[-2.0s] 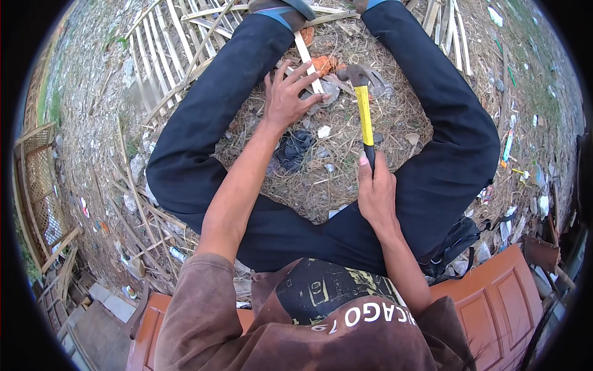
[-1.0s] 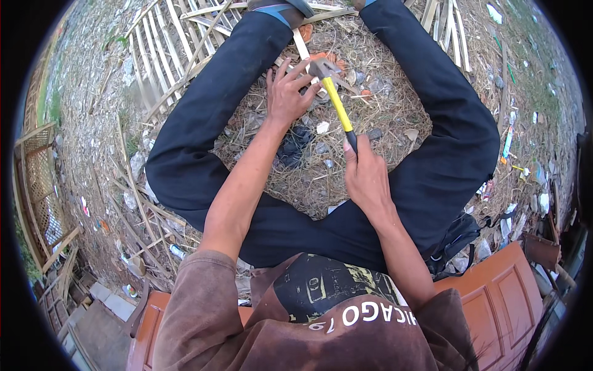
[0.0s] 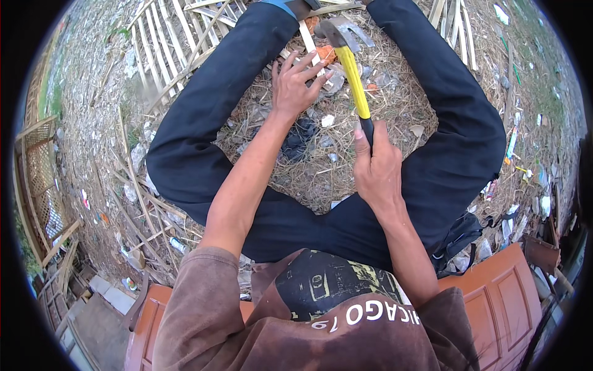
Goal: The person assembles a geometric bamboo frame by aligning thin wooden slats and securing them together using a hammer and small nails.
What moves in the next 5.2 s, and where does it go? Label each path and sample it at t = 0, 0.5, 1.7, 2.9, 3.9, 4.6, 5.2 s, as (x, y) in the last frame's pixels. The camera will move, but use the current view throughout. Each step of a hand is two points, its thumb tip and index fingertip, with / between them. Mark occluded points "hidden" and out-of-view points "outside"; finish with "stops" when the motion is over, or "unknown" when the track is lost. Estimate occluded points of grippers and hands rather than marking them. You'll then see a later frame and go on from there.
yellow-handled claw hammer: (361, 104) (367, 110) (361, 102) (376, 113) (351, 114) (354, 109) (358, 118)
right hand: (354, 133)/(364, 135) (355, 136)/(364, 138) (355, 129)/(363, 132) (366, 132)/(357, 146) (352, 136)/(361, 142) (352, 135)/(359, 141) (355, 140)/(358, 150)

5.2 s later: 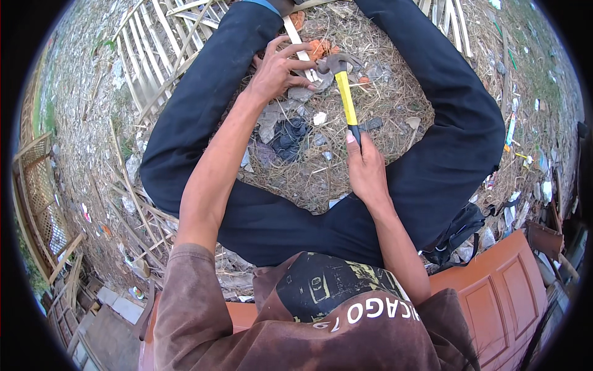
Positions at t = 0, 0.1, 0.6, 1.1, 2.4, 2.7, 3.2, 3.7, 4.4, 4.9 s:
yellow-handled claw hammer: (350, 113) (347, 112) (352, 104) (340, 113) (339, 117) (345, 111) (344, 110) (366, 105) (369, 96) (354, 99)
star-shaped bamboo slat frame: (288, 22) (288, 22) (288, 22) (288, 22) (288, 22) (288, 22) (288, 22) (287, 20) outside outside
left hand: (307, 86)/(311, 65) (306, 86)/(311, 65) (308, 88)/(312, 67) (307, 86)/(311, 65) (309, 86)/(312, 64) (307, 88)/(311, 66) (308, 88)/(310, 67) (305, 90)/(310, 65) (290, 40)/(296, 20) outside
right hand: (348, 136)/(352, 147) (347, 137)/(352, 146) (347, 133)/(357, 139) (341, 137)/(352, 140) (342, 139)/(352, 142) (343, 135)/(352, 140) (345, 133)/(352, 138) (361, 128)/(364, 136) (361, 121)/(358, 131) (349, 126)/(346, 139)

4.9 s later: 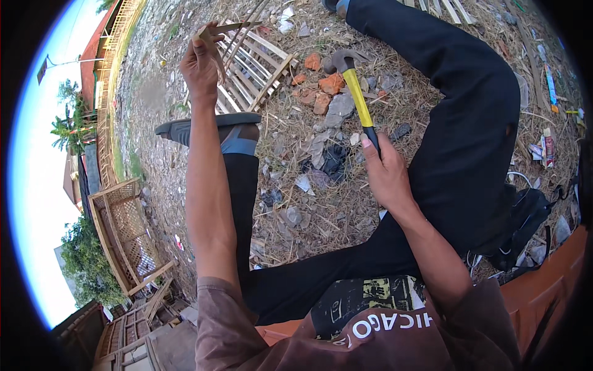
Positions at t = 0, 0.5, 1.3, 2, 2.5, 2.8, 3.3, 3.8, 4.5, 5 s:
yellow-handled claw hammer: (363, 115) (371, 110) (386, 111) (386, 114) (365, 133) (362, 134) (362, 131) (359, 137) (374, 118) (356, 133)
star-shaped bamboo slat frame: (236, 28) (262, 25) (275, 51) (268, 57) (264, 59) stops
left hand: (198, 40)/(213, 24) (265, 62)/(263, 46) (345, 123)/(330, 94) (347, 122)/(331, 94) (344, 127)/(330, 97) (344, 127)/(332, 97) (346, 122)/(333, 95) (341, 116)/(333, 98) stops
right hand: (363, 139)/(370, 151) (369, 135)/(372, 147) (381, 136)/(384, 150) (381, 138)/(384, 152) (368, 154)/(376, 159) (367, 155)/(376, 161) (363, 154)/(372, 159) (364, 157)/(373, 163) (371, 142)/(378, 153) (362, 149)/(372, 155)

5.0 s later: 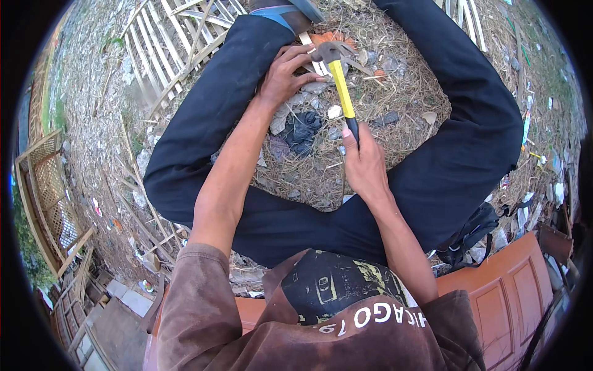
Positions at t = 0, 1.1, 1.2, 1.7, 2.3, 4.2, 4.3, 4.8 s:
yellow-handled claw hammer: (347, 107) (367, 100) (353, 107) (367, 98) (359, 88) (380, 89) (387, 89) (427, 48)
star-shaped bamboo slat frame: (241, 11) (241, 11) (241, 11) (241, 11) outside outside outside (306, 22)
left hand: (319, 77)/(319, 55) (320, 90)/(320, 53) (322, 90)/(320, 53) (323, 85)/(316, 67) (310, 71)/(304, 61) (182, 49)/(170, 43) (175, 55)/(164, 49) (202, 152)/(197, 137)
right hand: (351, 126)/(356, 136) (360, 126)/(365, 134) (353, 130)/(360, 137) (358, 125)/(366, 134) (347, 121)/(356, 128) (355, 121)/(359, 125) (360, 117)/(364, 122) (401, 60)/(399, 61)

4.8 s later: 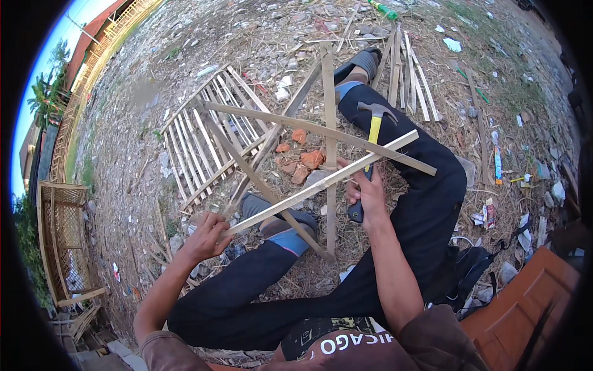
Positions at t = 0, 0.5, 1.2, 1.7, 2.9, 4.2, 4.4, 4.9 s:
yellow-handled claw hammer: (372, 148) (360, 161) (326, 152) (329, 162) (367, 134) (371, 81) (374, 82) (359, 77)
star-shaped bamboo slat frame: (292, 153) (294, 177) (266, 171) (253, 170) (241, 167) (235, 140) (235, 140) (218, 100)
left hand: (230, 239)/(227, 227) (236, 247)/(235, 234) (236, 190)/(239, 199) (219, 181)/(223, 196) (210, 177)/(211, 184) (202, 147)/(207, 158) (201, 146)/(202, 148) (178, 95)/(167, 98)
right hand: (354, 164)/(356, 164) (341, 176)/(350, 176) (306, 169)/(317, 166) (309, 172)/(320, 174) (356, 137)/(352, 139) (352, 86)/(352, 89) (354, 86)/(353, 90) (337, 73)/(336, 78)

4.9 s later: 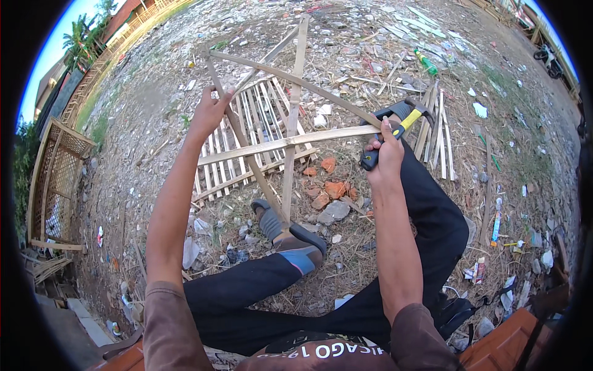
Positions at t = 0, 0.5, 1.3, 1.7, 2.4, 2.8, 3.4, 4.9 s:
yellow-handled claw hammer: (402, 129) (369, 172) (358, 197) (363, 193) (363, 195) (363, 196) (350, 199) (364, 197)
star-shaped bamboo slat frame: (269, 109) (256, 128) (266, 161) (273, 151) (279, 156) (278, 158) (279, 153) (290, 159)
left hand: (232, 91)/(216, 90) (236, 101)/(214, 91) (215, 204)/(215, 207) (227, 216)/(229, 223) (222, 204)/(231, 220) (225, 207)/(231, 216) (228, 202)/(229, 211) (334, 204)/(311, 194)
right hand: (385, 120)/(382, 124) (353, 173)/(349, 172) (338, 191)/(339, 195) (343, 187)/(344, 189) (342, 188)/(345, 193) (340, 192)/(343, 197) (327, 195)/(331, 199) (347, 206)/(350, 216)

